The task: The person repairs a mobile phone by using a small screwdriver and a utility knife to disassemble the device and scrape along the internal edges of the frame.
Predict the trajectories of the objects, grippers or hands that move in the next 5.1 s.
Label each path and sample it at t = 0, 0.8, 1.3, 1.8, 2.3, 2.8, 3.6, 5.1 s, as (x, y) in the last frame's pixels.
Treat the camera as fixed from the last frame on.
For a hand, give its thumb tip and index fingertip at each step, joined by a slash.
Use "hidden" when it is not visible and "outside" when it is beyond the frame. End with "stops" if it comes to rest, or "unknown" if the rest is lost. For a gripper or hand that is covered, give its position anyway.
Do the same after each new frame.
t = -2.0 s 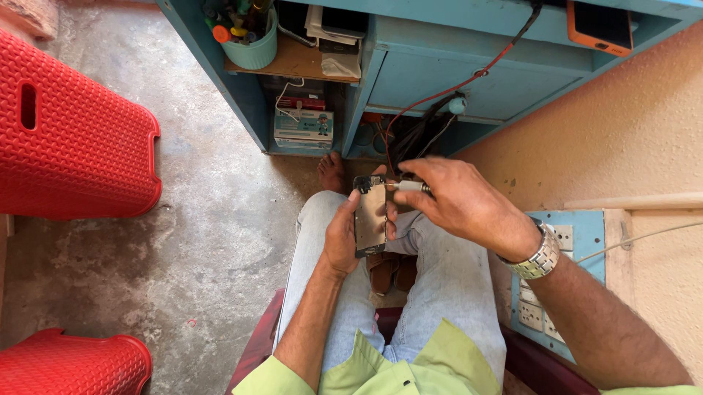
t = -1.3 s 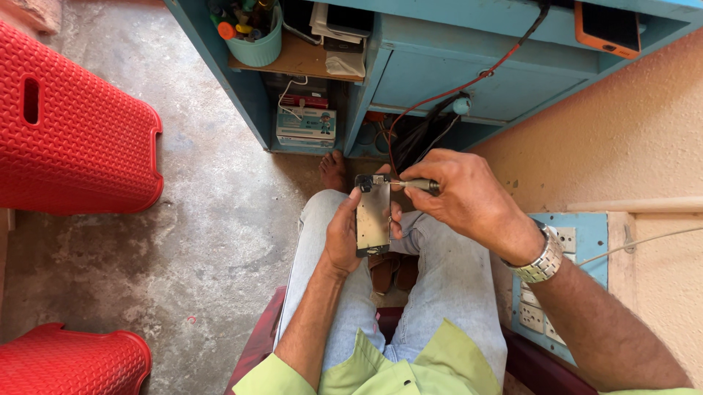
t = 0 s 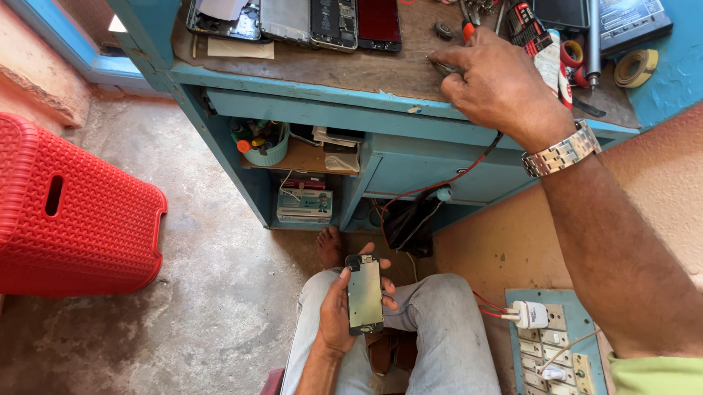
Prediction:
small silver screwdriver: (448, 69) (404, 272) (401, 269) (397, 271) (395, 265) (396, 265) (399, 265) (393, 262)
right hand: (453, 77)/(441, 53) (394, 273)/(390, 256) (390, 269)/(390, 255) (394, 274)/(383, 264) (393, 275)/(388, 255) (388, 274)/(388, 249) (396, 276)/(387, 259) (387, 271)/(387, 254)

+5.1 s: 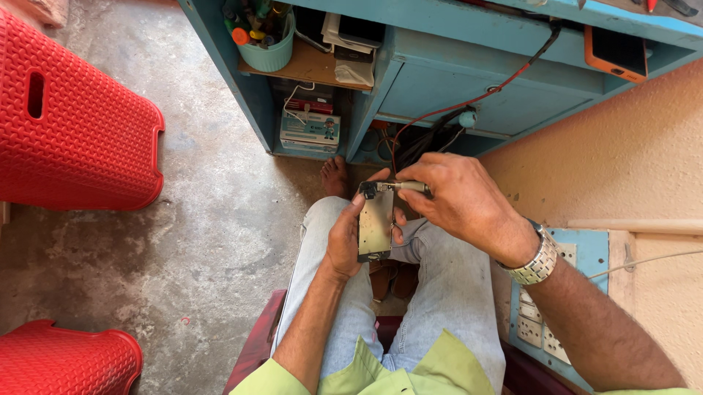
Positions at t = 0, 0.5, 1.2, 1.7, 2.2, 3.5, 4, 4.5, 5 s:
small silver screwdriver: (410, 185) (437, 168) outside outside (441, 147) (431, 186) (401, 194) (397, 196) (432, 183)
left hand: (359, 195)/(388, 173) (355, 193)/(382, 170) (352, 197)/(379, 174) (353, 196)/(381, 173) (350, 191)/(381, 169) (347, 192)/(378, 167) (351, 197)/(383, 173) (352, 197)/(382, 173) (345, 193)/(377, 168)
right hand: (403, 194)/(404, 177) (426, 173)/(425, 151) outside outside (439, 154)/(435, 136) (419, 191)/(422, 178) (384, 197)/(388, 179) (381, 200)/(387, 182) (416, 189)/(421, 170)

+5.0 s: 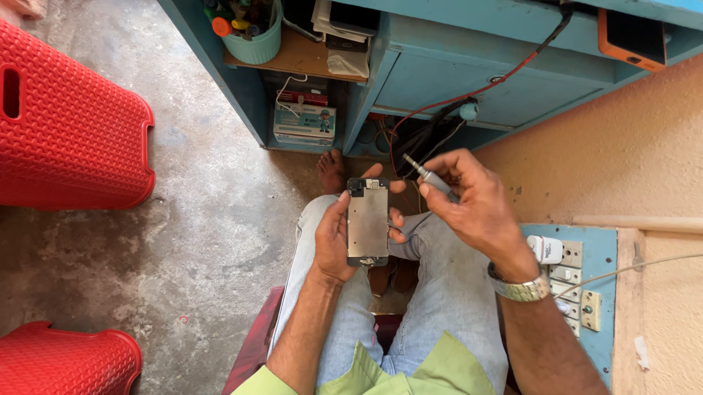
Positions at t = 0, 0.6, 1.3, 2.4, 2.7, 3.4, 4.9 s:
small silver screwdriver: (435, 181) (425, 195) (414, 194) (410, 192) (410, 188) (551, 25) (405, 194)
right hand: (419, 187)/(424, 167) (411, 199)/(412, 177) (403, 197)/(405, 185) (407, 201)/(403, 178) (405, 195)/(403, 180) (528, 34)/(538, 12) (384, 195)/(387, 177)

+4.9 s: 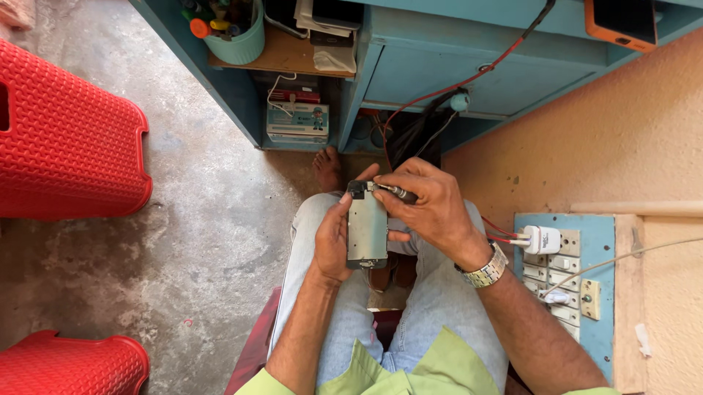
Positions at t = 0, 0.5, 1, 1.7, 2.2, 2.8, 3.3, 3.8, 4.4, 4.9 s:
phone screen assembly with metal backplate: (367, 225) (367, 226) (369, 227) (369, 226) (374, 229) (358, 243) stops
small silver screwdriver: (399, 193) (392, 195) (393, 197) (408, 195) (415, 207) (394, 223) (387, 226) (388, 226) (392, 226) (394, 238)
left hand: (346, 193)/(377, 167) (347, 196)/(377, 169) (348, 197)/(370, 167) (349, 196)/(371, 171) (360, 206)/(360, 171) (355, 213)/(353, 201) stops
right hand: (378, 195)/(380, 177) (378, 197)/(383, 182) (380, 201)/(385, 183) (384, 197)/(391, 178) (390, 210)/(388, 201) (372, 229)/(371, 207) (365, 231)/(365, 213) (366, 230)/(365, 213) (372, 233)/(368, 220) (369, 242)/(368, 230)

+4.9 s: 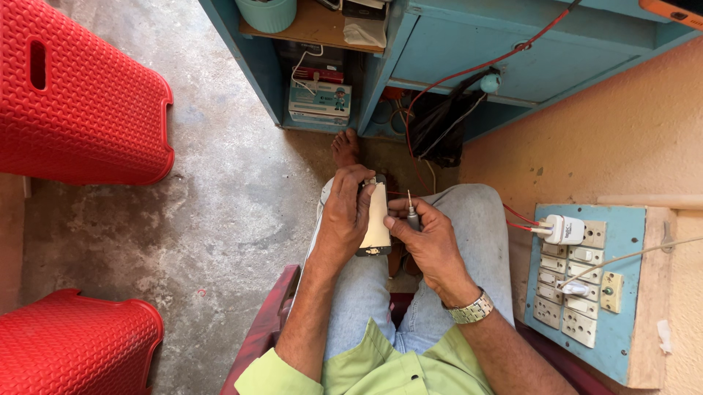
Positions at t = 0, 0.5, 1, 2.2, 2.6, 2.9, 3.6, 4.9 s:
phone screen assembly with metal backplate: (376, 216) (374, 217) (374, 219) (367, 214) (367, 215) (367, 215) (353, 207) (351, 210)
small silver screwdriver: (412, 217) (413, 220) (413, 224) (403, 257) (400, 264) (405, 259) (380, 271) (386, 275)
left hand: (373, 188)/(371, 174) (375, 189)/(375, 174) (374, 189)/(373, 176) (342, 172)/(372, 163) (336, 171)/(374, 163) (329, 172)/(371, 162) (308, 176)/(343, 153) (303, 181)/(335, 155)
right hand: (387, 220)/(386, 208) (387, 222)/(387, 221) (385, 226)/(386, 226) (391, 255)/(390, 237) (393, 252)/(395, 237) (390, 251)/(397, 235) (366, 274)/(375, 253) (368, 272)/(377, 254)

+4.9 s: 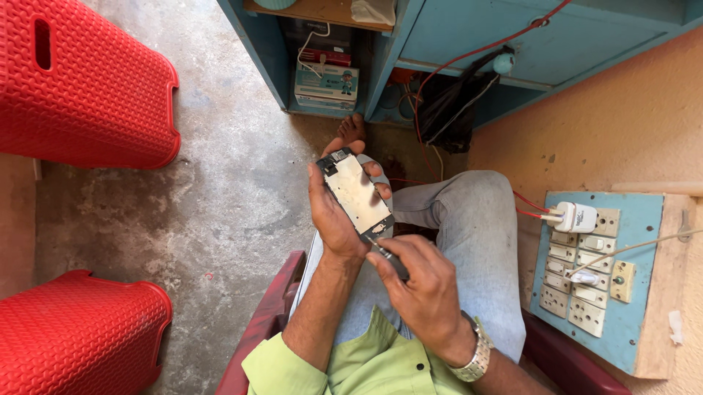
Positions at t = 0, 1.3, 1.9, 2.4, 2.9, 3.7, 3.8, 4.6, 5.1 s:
phone screen assembly with metal backplate: (356, 194) (358, 194) (360, 193) (363, 193) (361, 194) (369, 191) (369, 193) stops
small silver screwdriver: (391, 260) outside outside outside hidden hidden hidden hidden hidden
orange utility knife: hidden outside outside outside outside (477, 189) (468, 211) (459, 240) (457, 217)
left hand: (308, 165)/(340, 139) (313, 155)/(363, 145) (347, 166)/(371, 162) (363, 177)/(367, 160) (363, 177)/(366, 161) (371, 172)/(371, 160) (372, 174)/(372, 161) (377, 180)/(363, 147) (379, 180)/(367, 144)
right hand: (372, 257)/(382, 239) outside outside outside outside (450, 184)/(445, 186) (433, 202)/(432, 195) (416, 219)/(412, 203) (428, 211)/(416, 201)

